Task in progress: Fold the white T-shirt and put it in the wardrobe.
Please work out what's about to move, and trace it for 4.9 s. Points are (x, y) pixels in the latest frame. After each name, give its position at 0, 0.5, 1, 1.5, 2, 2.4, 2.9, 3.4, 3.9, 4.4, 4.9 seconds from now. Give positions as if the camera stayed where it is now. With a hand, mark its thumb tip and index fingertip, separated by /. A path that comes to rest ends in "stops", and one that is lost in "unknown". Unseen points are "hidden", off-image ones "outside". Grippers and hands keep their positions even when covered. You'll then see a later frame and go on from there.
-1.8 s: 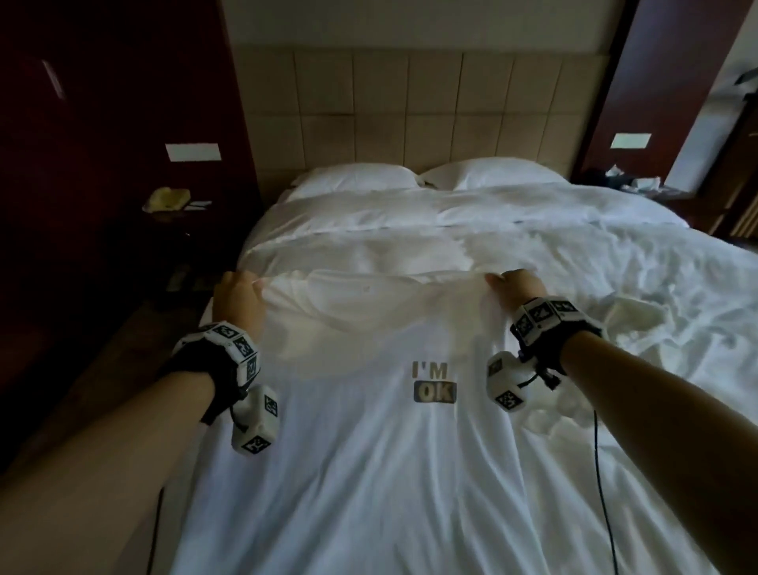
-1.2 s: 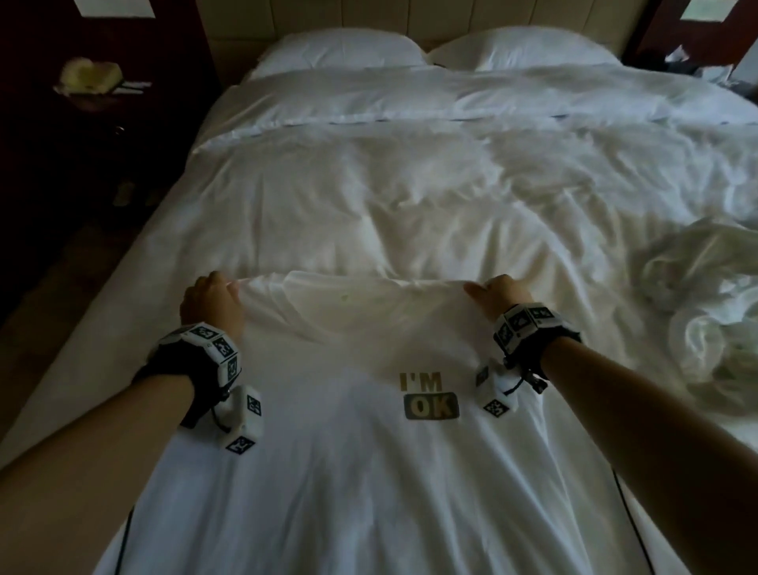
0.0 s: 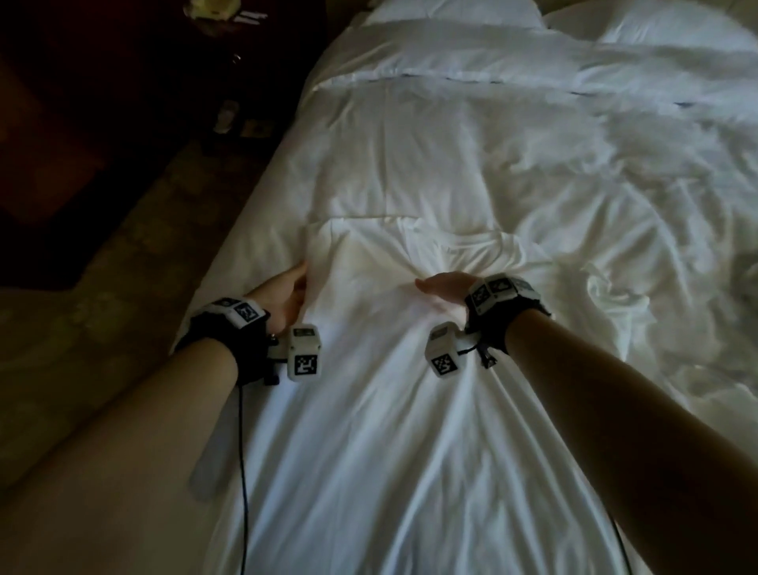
white T-shirt: (409, 403) (401, 405) (408, 409) (415, 410) (447, 417) (464, 399) (472, 397) (480, 397) (482, 398) (477, 398) (460, 408)
left hand: (316, 253)/(336, 282) (248, 241)/(237, 241) (269, 289)/(250, 259) (241, 296)/(211, 276) (418, 277)/(398, 254) (508, 327)/(467, 291) (509, 331)/(468, 293) (510, 331)/(467, 294) (508, 331)/(467, 294) (509, 333)/(468, 293) (485, 322)/(462, 284)
right hand: (414, 283)/(433, 290) (418, 285)/(431, 287) (415, 291)/(426, 286) (412, 300)/(424, 287) (576, 308)/(575, 303) (631, 331)/(623, 351) (630, 301)/(625, 303) (644, 335)/(644, 343) (691, 321)/(706, 318) (571, 327)/(590, 304) (654, 337)/(657, 348)

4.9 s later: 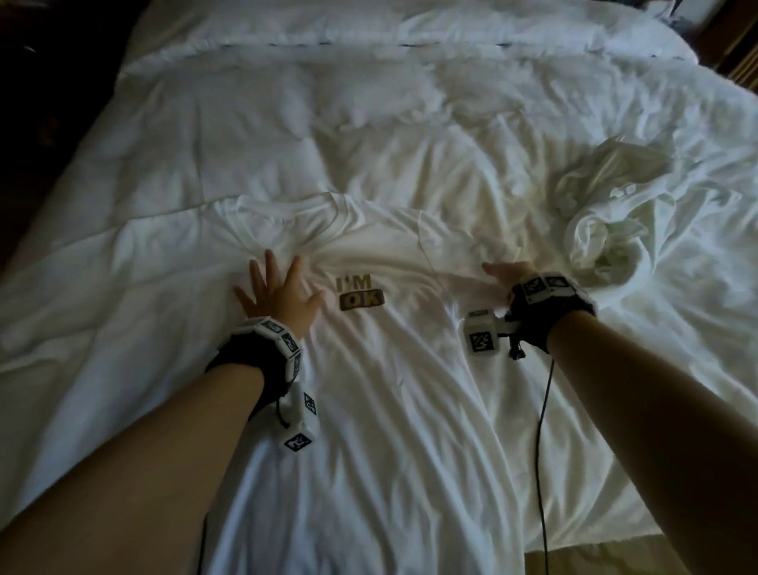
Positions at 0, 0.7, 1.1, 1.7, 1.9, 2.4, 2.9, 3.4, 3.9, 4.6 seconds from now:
white T-shirt: (326, 379) (264, 405) (175, 423) (199, 405) (217, 394) (225, 379) (233, 400) (226, 440) (226, 440) (132, 532)
left hand: (325, 289)/(298, 256) (111, 293)/(103, 282) outside/(4, 338) outside (0, 314)/(10, 317) (9, 310)/outside (8, 331)/(3, 324) outside (35, 482)/(48, 480) outside
right hand: (480, 263)/(490, 273) (317, 205)/(306, 217) (84, 221)/(67, 230) (22, 264)/(30, 286) (132, 243)/(146, 242) (171, 213)/(180, 211) (171, 256)/(174, 273) (192, 302)/(207, 322) outside/(326, 553) outside

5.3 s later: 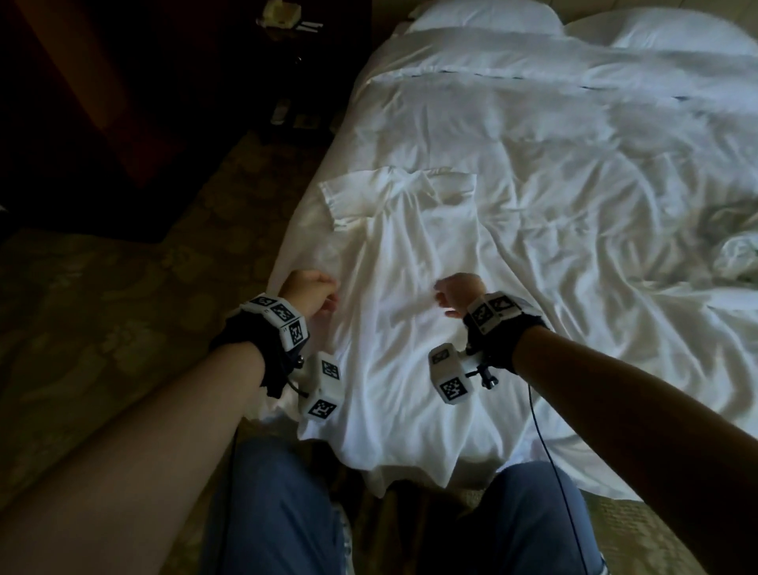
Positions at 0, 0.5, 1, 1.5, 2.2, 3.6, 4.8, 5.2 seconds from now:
white T-shirt: (397, 314) (413, 305) (406, 303) (404, 300) (411, 277) (413, 279) (404, 329) (409, 323)
left hand: (334, 288)/(338, 289) (385, 255)/(380, 252) (354, 254)/(355, 247) (348, 208)/(350, 224) (343, 203)/(342, 199) (379, 197)/(381, 195) (373, 244)/(351, 245) (379, 224)/(374, 226)
right hand: (441, 289)/(431, 294) (458, 275)/(469, 289) (462, 250)/(465, 262) (459, 202)/(459, 226) (475, 167)/(471, 171) (471, 177)/(464, 183) (473, 239)/(483, 241) (472, 232)/(472, 239)

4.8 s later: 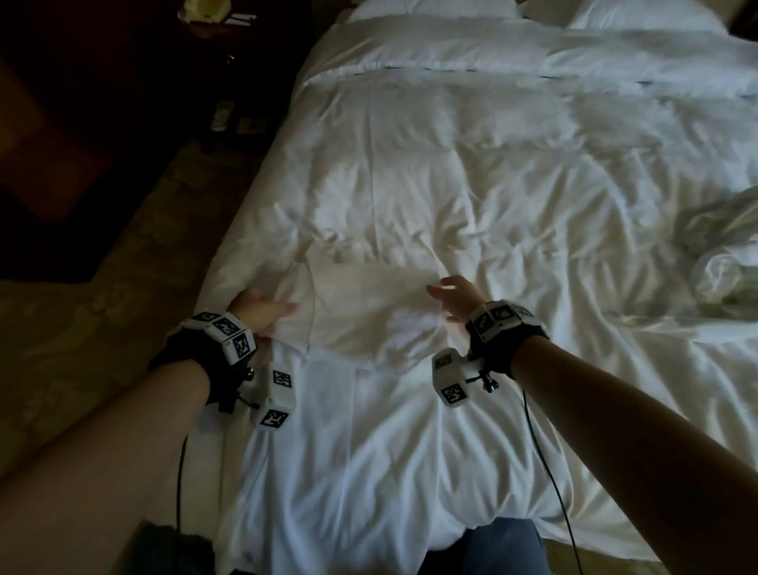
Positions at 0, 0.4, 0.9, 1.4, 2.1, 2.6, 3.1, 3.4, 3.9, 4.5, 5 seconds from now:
white T-shirt: (353, 397) (360, 388) (364, 369) (359, 382) (348, 436) (349, 439) (360, 409) (379, 356) (379, 376) (372, 398) (377, 397)
left hand: (303, 304)/(278, 305) (310, 276)/(306, 277) (314, 261)/(313, 254) (296, 267)/(300, 247) (256, 355)/(271, 354) (322, 349)/(315, 305) (317, 304)/(306, 295) (334, 254)/(323, 248) (305, 281)/(315, 270) (312, 366)/(306, 353) (370, 366)/(362, 321)
right hand: (425, 285)/(438, 281) (424, 273)/(427, 277) (432, 256)/(431, 258) (457, 264)/(450, 257) (447, 367)/(428, 369) (410, 350)/(411, 325) (436, 287)/(438, 294) (458, 243)/(453, 247) (466, 288)/(460, 287) (449, 388)/(441, 366) (398, 377)/(411, 320)

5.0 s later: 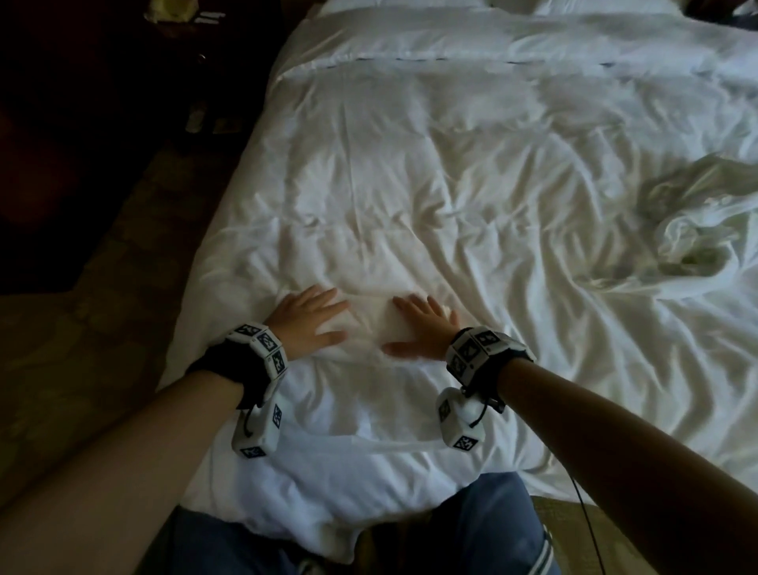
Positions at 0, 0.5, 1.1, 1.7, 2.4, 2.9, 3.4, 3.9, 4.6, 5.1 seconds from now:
white T-shirt: (365, 368) (362, 363) (375, 310) (372, 326) (365, 346) (341, 346) (338, 344) (134, 82) hidden hidden
left hand: (355, 335)/(346, 300) (328, 329)/(317, 300) (316, 293)/(316, 267) (357, 330)/(349, 314) (320, 390)/(320, 303) (302, 383)/(294, 300) (275, 295)/(276, 295) outside/(48, 111) unknown
right hand: (383, 349)/(394, 296) (420, 304)/(420, 298) (438, 279)/(437, 271) (384, 337)/(387, 298) (412, 378)/(409, 305) (357, 334)/(365, 309) (356, 340)/(364, 321) outside/(155, 69) unknown

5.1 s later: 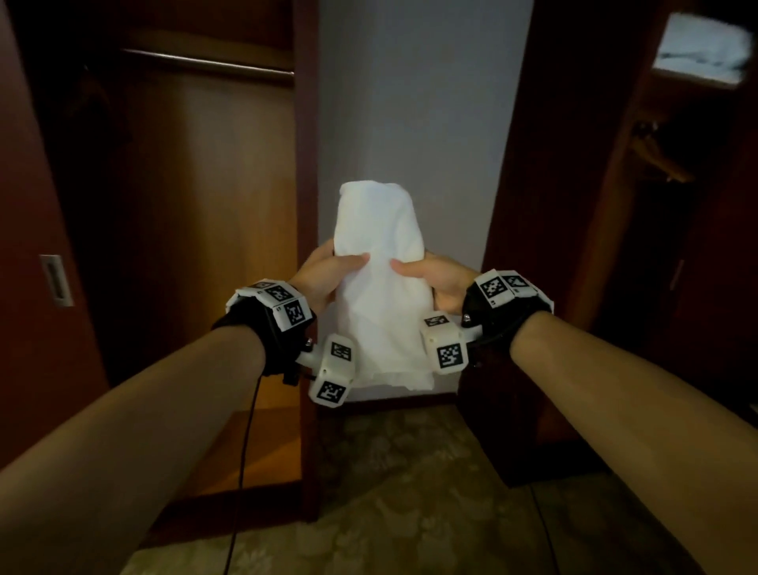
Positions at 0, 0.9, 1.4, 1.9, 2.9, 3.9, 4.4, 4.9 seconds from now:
white T-shirt: (379, 285) (244, 157) (197, 104) (144, 43) outside outside outside outside
left hand: (369, 259)/(369, 243) (231, 137)/(230, 128) (183, 86)/(180, 75) (108, 24)/(140, 35) outside outside stops
right hand: (388, 266)/(379, 253) (246, 142)/(240, 142) (200, 102)/(195, 67) (150, 32)/outside outside outside unknown

